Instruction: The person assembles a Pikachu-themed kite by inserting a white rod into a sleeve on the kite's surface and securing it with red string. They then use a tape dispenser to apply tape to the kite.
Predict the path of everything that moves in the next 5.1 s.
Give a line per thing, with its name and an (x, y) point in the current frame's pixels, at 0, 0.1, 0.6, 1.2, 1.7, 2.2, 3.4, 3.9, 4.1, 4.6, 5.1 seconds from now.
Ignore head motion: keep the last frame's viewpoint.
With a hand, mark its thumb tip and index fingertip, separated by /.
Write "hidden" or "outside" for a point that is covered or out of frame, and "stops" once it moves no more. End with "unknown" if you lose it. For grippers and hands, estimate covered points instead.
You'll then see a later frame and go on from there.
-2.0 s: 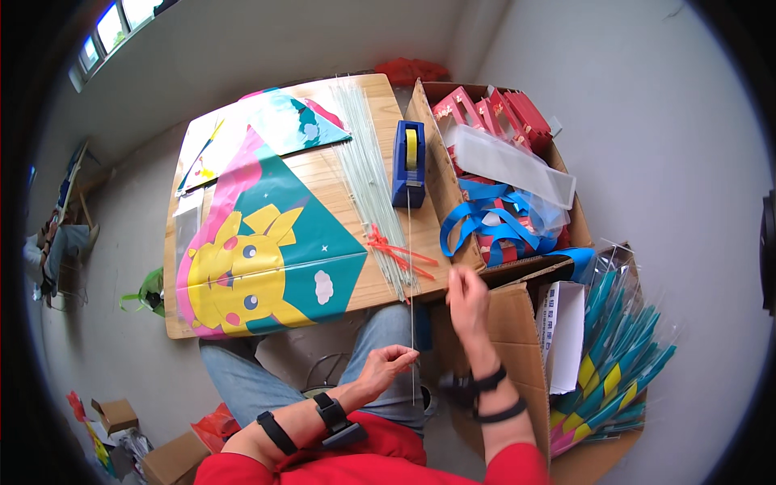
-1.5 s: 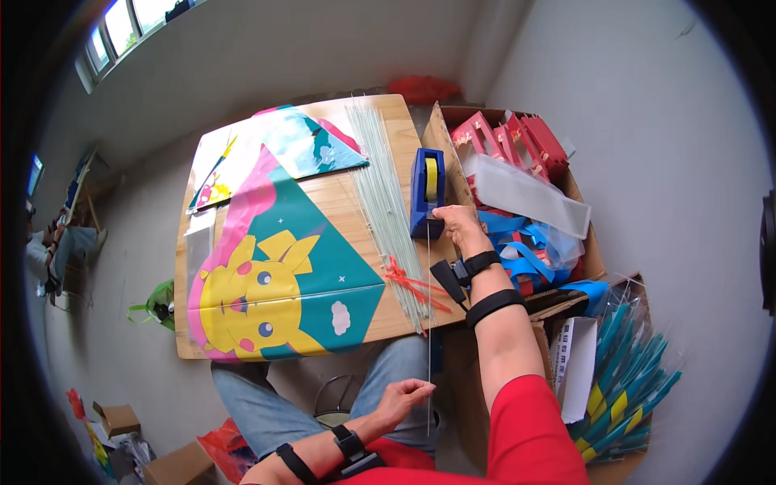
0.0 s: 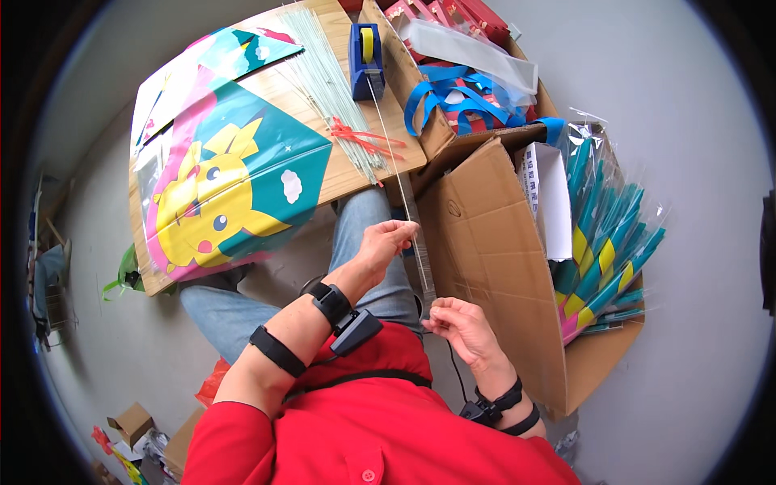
thin white rod: (399, 184) (395, 189) (343, 178) hidden hidden hidden hidden hidden hidden hidden hidden
long clear tape strip: (409, 200) (405, 195) (414, 191) (398, 186) (399, 189) (398, 190) (202, 293) (269, 273) (315, 281) (401, 258) (426, 253)
left hand: (414, 225)/(416, 230) (408, 233)/(410, 238) (349, 220)/(350, 228) (376, 87)/(374, 97) (378, 91)/(377, 96) (372, 95)/(370, 101) (94, 254)/(99, 248) (208, 280)/(213, 274) (251, 274)/(255, 269) (326, 249)/(327, 251) (348, 256)/(350, 261)
right hand: (435, 309)/(434, 306) (439, 310)/(437, 309) (451, 303)/(447, 304) (435, 311)/(431, 310) (429, 313)/(428, 314) (421, 311)/(420, 313) (382, 258)/(391, 256) (415, 294)/(425, 279) (470, 300)/(483, 278) (536, 270)/(557, 252) (568, 247)/(584, 235)

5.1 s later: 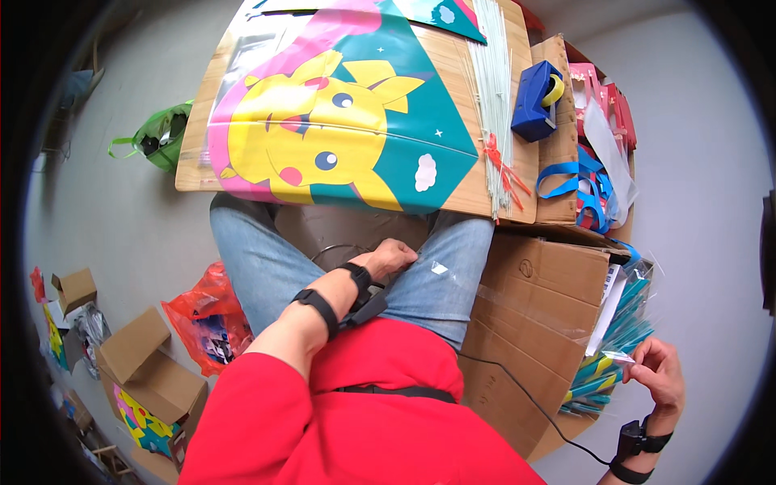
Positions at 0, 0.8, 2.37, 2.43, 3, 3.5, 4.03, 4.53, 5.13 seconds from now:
long clear tape strip: (521, 309) (509, 299) (570, 280) (571, 280) (592, 297) (604, 315) (617, 334) (652, 364) (611, 296)
left hand: (419, 256)/(415, 261) (401, 258)/(395, 255) (432, 236)/(424, 250) (437, 234)/(428, 248) (460, 226)/(451, 258) (489, 237)/(484, 253) (458, 251)/(457, 250) (526, 262)/(511, 283) (449, 223)/(448, 217)
right hand: (632, 368)/(639, 364) (621, 330)/(629, 322) (697, 335)/(707, 297) (696, 340)/(705, 301) (716, 355)/(725, 318) unknown

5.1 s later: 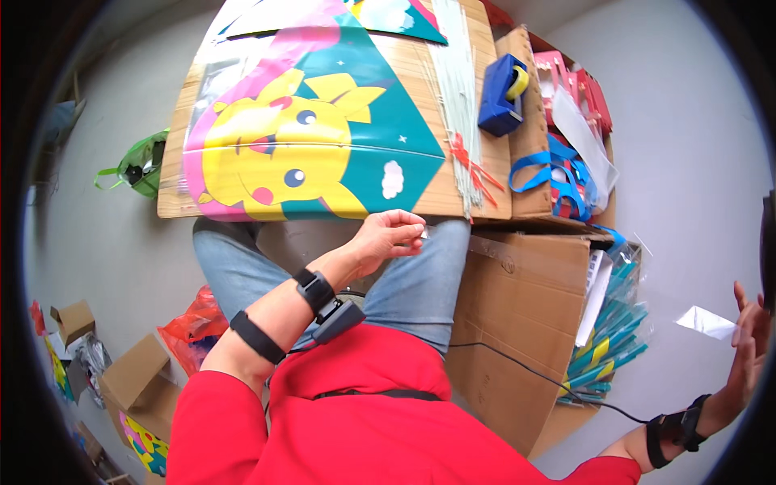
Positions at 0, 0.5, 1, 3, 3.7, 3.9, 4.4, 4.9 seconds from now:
long clear tape strip: (588, 285) (347, 201) (310, 135) (322, 179) (321, 154) (325, 154) (332, 155) (334, 156)
left hand: (420, 227)/(420, 221) (164, 200)/(163, 198) (135, 173)/(135, 173) (185, 171)/(184, 171) (200, 155)/(194, 151) (210, 150)/(202, 146) (197, 159)/(191, 153) (199, 158)/(192, 152)

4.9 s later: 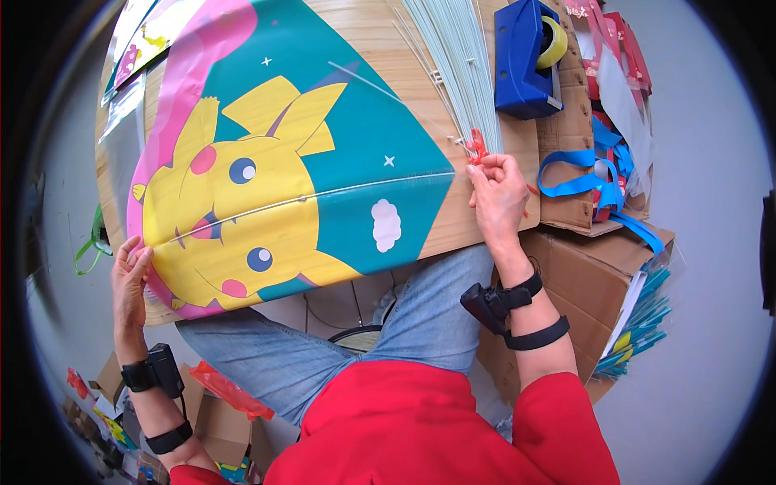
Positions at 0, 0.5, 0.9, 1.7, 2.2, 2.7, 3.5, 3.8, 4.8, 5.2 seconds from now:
long clear tape strip: (295, 201) (300, 200) (320, 196) (320, 194) (320, 194) (301, 202) (299, 203) (300, 203) (308, 200) (315, 198)
left hand: (147, 249)/(140, 236) (151, 246)/(145, 234) (161, 241)/(152, 229) (164, 242)/(152, 230) (164, 240)/(153, 228) (153, 246)/(146, 235) (154, 245)/(146, 235) (154, 246)/(146, 235) (161, 243)/(149, 232) (164, 241)/(151, 231)
right hand: (470, 167)/(481, 162) (474, 166)/(487, 162) (488, 164)/(496, 164) (489, 164)/(497, 164) (489, 167)/(498, 166) (472, 166)/(485, 166) (470, 169)/(484, 167) (470, 168)/(484, 166) (476, 166)/(489, 165) (479, 165)/(490, 168)

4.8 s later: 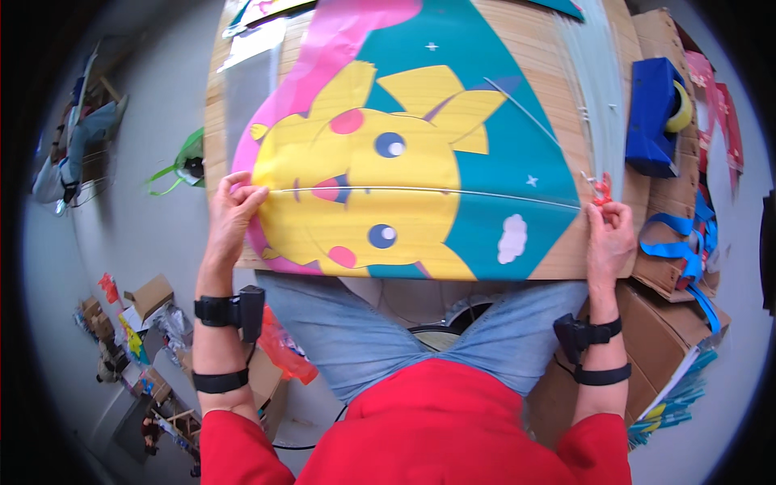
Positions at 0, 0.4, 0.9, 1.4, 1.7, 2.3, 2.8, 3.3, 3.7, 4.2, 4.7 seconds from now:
long clear tape strip: (427, 190) (432, 190) (433, 191) (427, 192) (429, 192) (424, 192) (424, 191) (395, 190) stops
left hand: (266, 189)/(252, 174) (270, 188)/(255, 174) (273, 188)/(256, 176) (272, 190)/(253, 177) (269, 190)/(251, 176) (261, 190)/(245, 180) (257, 191)/(247, 179) (387, 253)/(367, 187) (337, 236)/(296, 187) (305, 227)/(267, 193) (324, 235)/(293, 185)
right hand: (593, 205)/(604, 208) (595, 205)/(604, 211) (596, 205)/(604, 210) (593, 204)/(603, 207) (591, 205)/(603, 207) (585, 205)/(600, 207) (585, 209)/(600, 209) (397, 259)/(413, 194) (384, 260)/(393, 190) (382, 261)/(388, 191) (351, 265)/(351, 195)

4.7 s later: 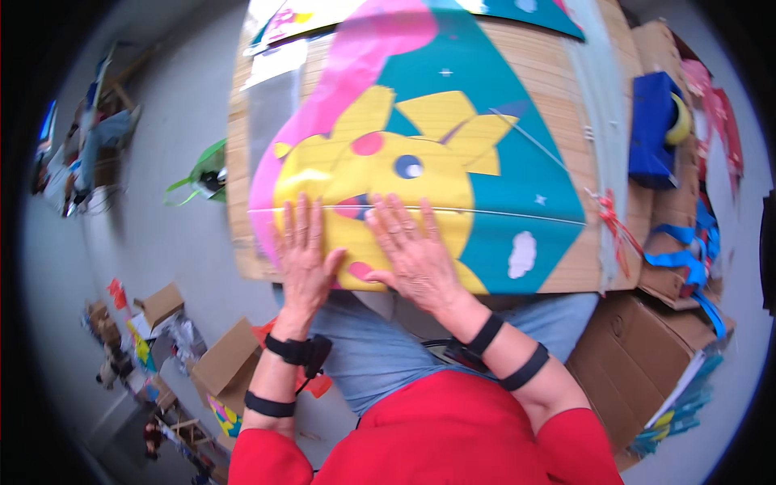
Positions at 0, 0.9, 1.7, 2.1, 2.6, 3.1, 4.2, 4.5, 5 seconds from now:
Pikachu kite sheet: (406, 176) (406, 176) (406, 176) (406, 176) (419, 153) (439, 159) (427, 151) (424, 153) (419, 156)
left hand: (345, 251)/(317, 202) (395, 266)/(383, 210) (314, 239)/(287, 195) (531, 222)/(551, 206) (543, 232)/(544, 221) (558, 235)/(556, 223) (558, 236)/(550, 220) (552, 239)/(548, 223) (554, 246)/(552, 234)
right hand: (371, 280)/(374, 213) (431, 286)/(450, 217) (515, 262)/(555, 217) (551, 266)/(557, 258) (551, 265)/(559, 259) (574, 252)/(581, 246) (559, 239)/(552, 238) (570, 236)/(557, 247) (661, 163)/(656, 165)

